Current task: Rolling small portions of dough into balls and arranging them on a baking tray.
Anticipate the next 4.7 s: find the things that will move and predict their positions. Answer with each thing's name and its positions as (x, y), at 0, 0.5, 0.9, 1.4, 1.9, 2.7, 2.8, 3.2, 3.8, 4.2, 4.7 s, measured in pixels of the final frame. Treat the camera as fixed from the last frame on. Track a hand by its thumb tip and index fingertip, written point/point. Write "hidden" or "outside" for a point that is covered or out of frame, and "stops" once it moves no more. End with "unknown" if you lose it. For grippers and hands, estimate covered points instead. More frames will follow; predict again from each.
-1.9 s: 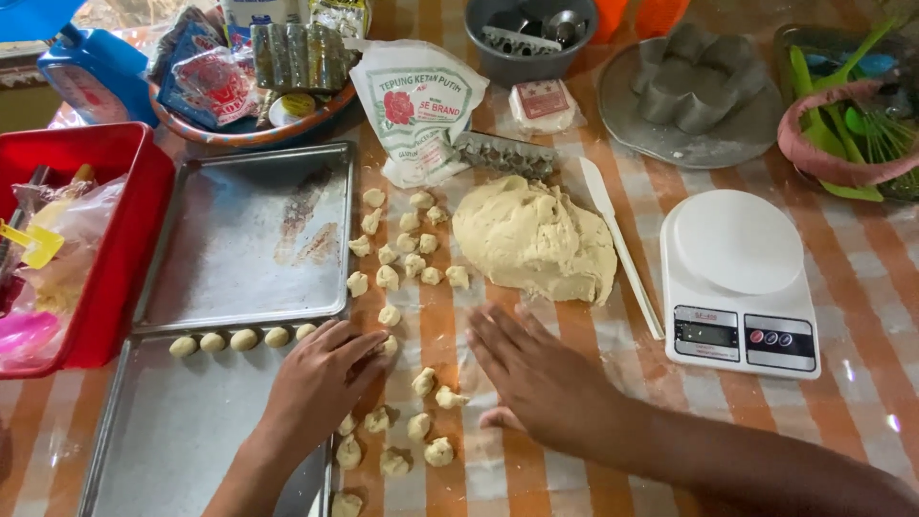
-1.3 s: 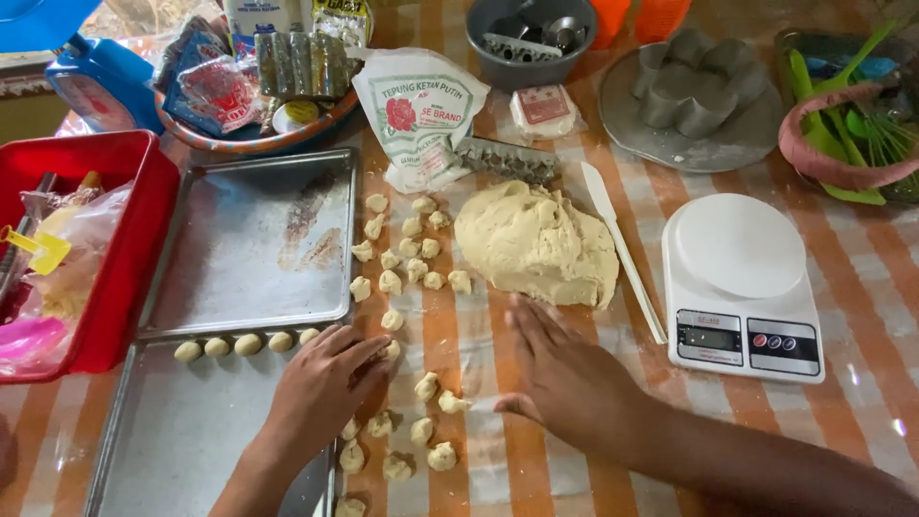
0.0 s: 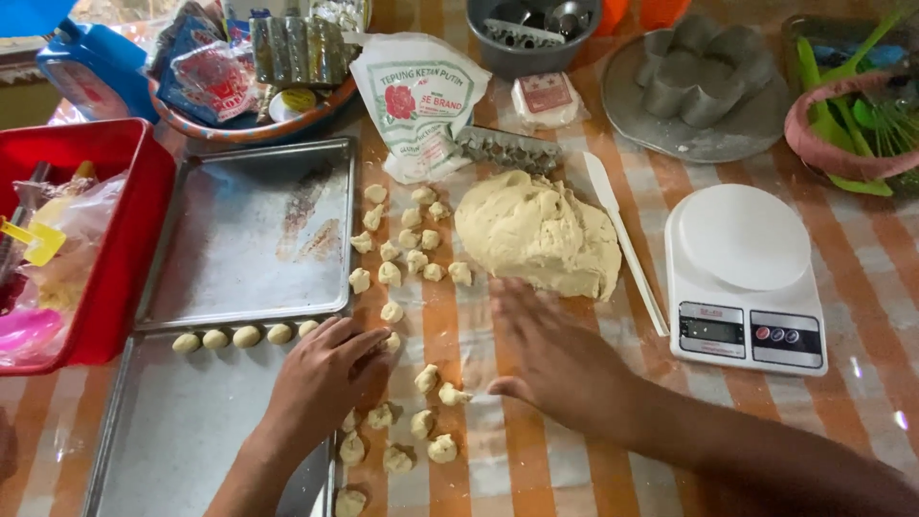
right hand: (489, 393)/(493, 298) (483, 385)/(493, 295) (478, 414)/(475, 311) (468, 439)/(457, 344) (472, 435)/(461, 330) (529, 462)/(529, 349) (504, 504)/(500, 379) (509, 423)/(517, 314) (519, 448)/(519, 340) (483, 398)/(485, 297) (490, 402)/(491, 302)

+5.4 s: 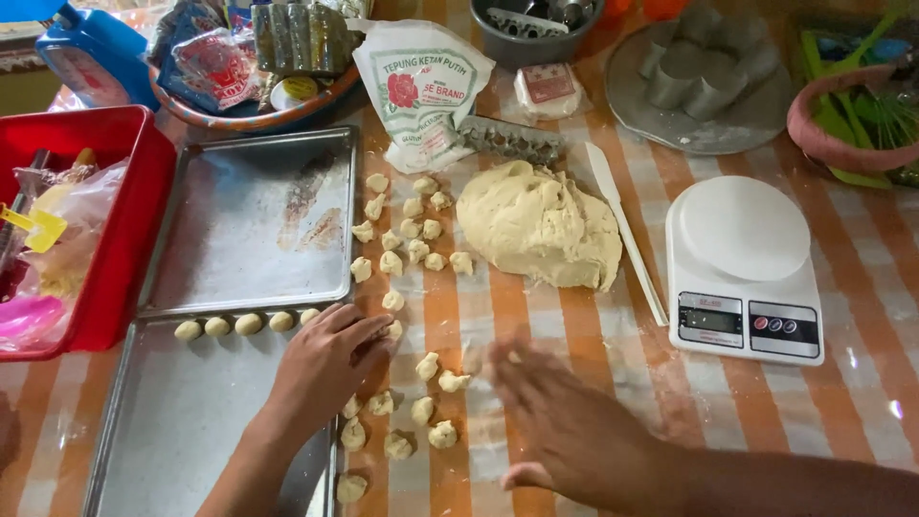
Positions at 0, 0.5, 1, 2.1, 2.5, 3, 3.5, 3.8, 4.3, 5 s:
small smooth dough ball: hidden hidden hidden (528, 338) (529, 321) (530, 317) (531, 313) (533, 309) (536, 310) hidden
left hand: (387, 342)/(389, 318) (389, 345)/(392, 318) (384, 344)/(390, 318) (389, 343)/(391, 319) (388, 344)/(390, 316) (390, 344)/(390, 320) (387, 345)/(389, 319) (385, 343)/(390, 317) (386, 345)/(390, 317) (534, 340)/(532, 317)
right hand: (494, 489)/(487, 369) (501, 476)/(494, 352) (493, 484)/(482, 369) (545, 346)/(509, 321) (526, 331)/(519, 321) (543, 339)/(514, 319) (539, 330)/(516, 308) (538, 330)/(517, 291) (540, 332)/(519, 296) (576, 349)/(560, 297)

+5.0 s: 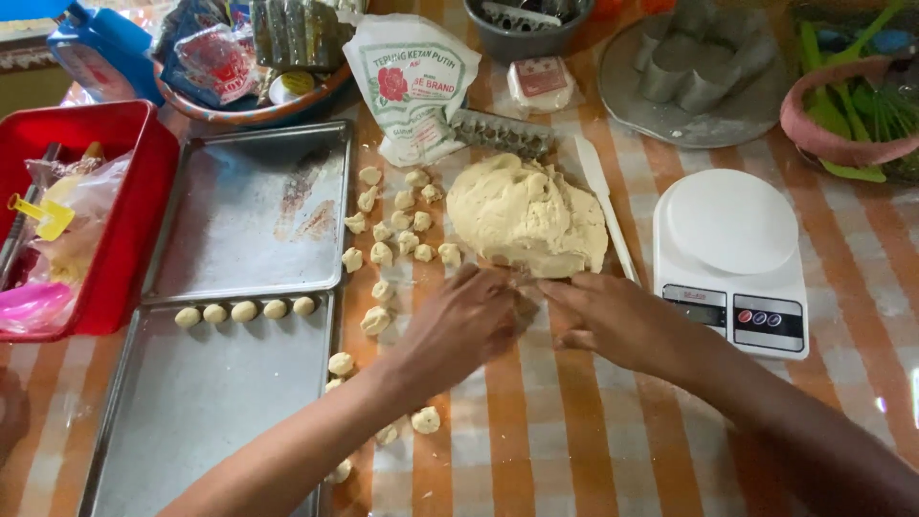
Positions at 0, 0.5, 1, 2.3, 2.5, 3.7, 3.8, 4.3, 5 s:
left hand: (516, 329)/(515, 306) (532, 314)/(528, 299) (357, 294)/(366, 278) (165, 326)/(156, 308) (165, 337)/(160, 309) (324, 329)/(334, 325) (332, 326)/(340, 318) (348, 332)/(351, 319) (362, 335)/(366, 318)
right hand: (559, 338)/(546, 287) (560, 338)/(541, 280) (557, 343)/(538, 279) (556, 350)/(531, 279) (555, 350)/(531, 279) (518, 359)/(504, 327) (490, 352)/(478, 329) (378, 332)/(372, 323) (388, 327)/(387, 314)

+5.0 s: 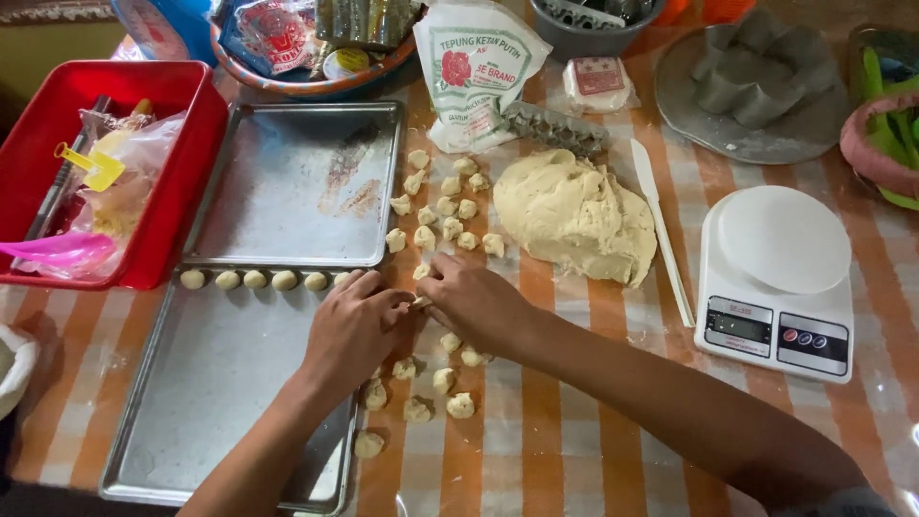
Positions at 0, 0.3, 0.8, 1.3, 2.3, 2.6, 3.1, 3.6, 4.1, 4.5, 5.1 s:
small dough portion: (419, 302) (427, 300) (422, 299) (452, 295) hidden hidden (558, 318) stops
left hand: (402, 318)/(407, 301) (406, 308)/(413, 299) (404, 306)/(402, 302) (415, 313)/(418, 307) (402, 298)/(404, 291) (428, 321)/(421, 307) (405, 302)/(419, 275) (395, 297)/(408, 274) (398, 297)/(411, 276) (402, 302)/(417, 282) (402, 303)/(419, 285)
right hand: (430, 312)/(430, 299) (433, 309)/(434, 301) (410, 319)/(407, 303) (435, 307)/(431, 307) (537, 345)/(546, 341) (472, 330)/(472, 315) (517, 238)/(511, 233) (554, 265)/(557, 259) (525, 375)/(528, 288) (532, 415)/(537, 319) (505, 414)/(525, 315)

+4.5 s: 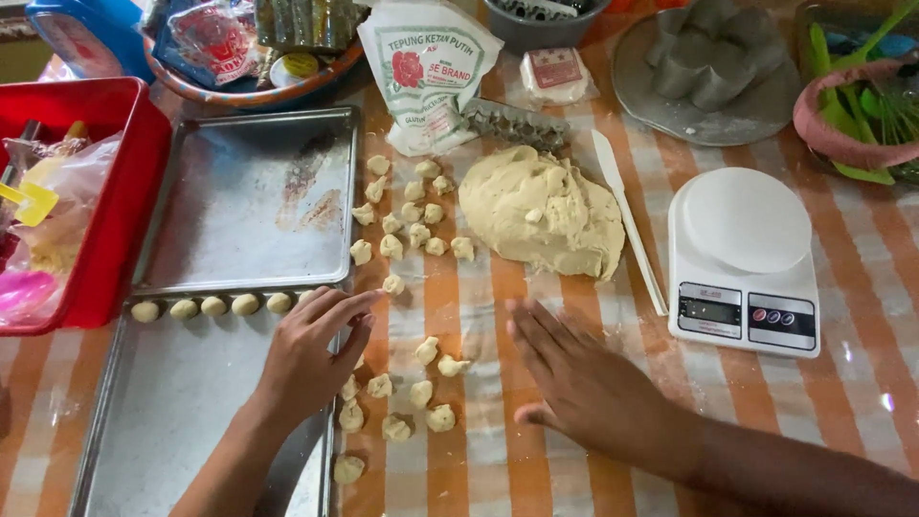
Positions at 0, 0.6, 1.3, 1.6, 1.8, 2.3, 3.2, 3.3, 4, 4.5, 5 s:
small dough portion: (527, 326) (527, 326) (527, 326) (527, 326) (527, 326) (527, 326) (527, 326) (531, 300) (528, 301) hidden hidden
left hand: (368, 317)/(382, 295) (370, 319)/(386, 298) (376, 319)/(384, 307) (384, 325)/(387, 318) stops
right hand: (513, 420)/(510, 322) (486, 422)/(496, 321) (507, 395)/(509, 295) (516, 452)/(518, 344) (512, 402)/(525, 294) (499, 393)/(502, 292) (520, 439)/(495, 352) (525, 416)/(501, 331) (520, 425)/(534, 325) (499, 441)/(507, 332) (497, 423)/(498, 313)

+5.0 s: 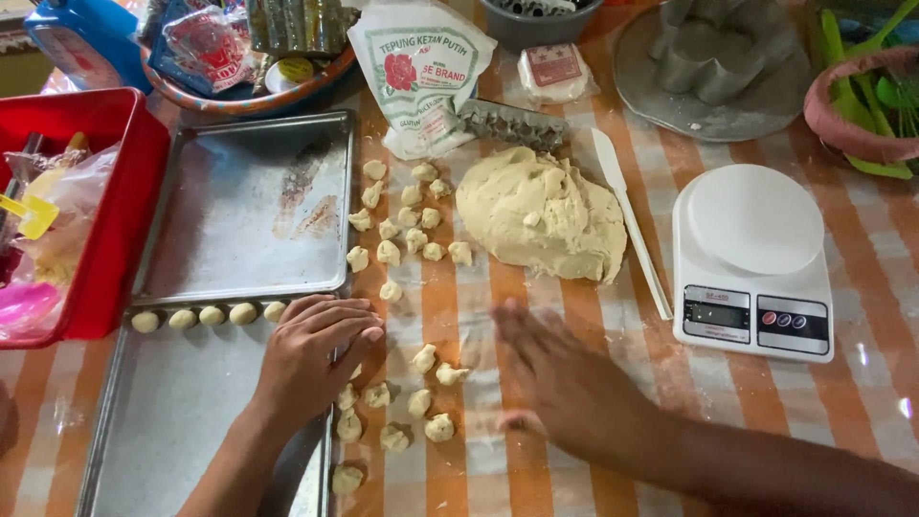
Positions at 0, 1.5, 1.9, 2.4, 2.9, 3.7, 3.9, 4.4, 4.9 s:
small dough portion: hidden (525, 303) (521, 311) (515, 323) hidden hidden hidden hidden (482, 307)
right hand: (497, 430)/(496, 318) (510, 403)/(529, 296) (511, 416)/(523, 315) (503, 454)/(497, 352) (509, 415)/(497, 312) (512, 429)/(517, 329) (501, 399)/(507, 302) (489, 395)/(490, 304) (493, 416)/(484, 320)

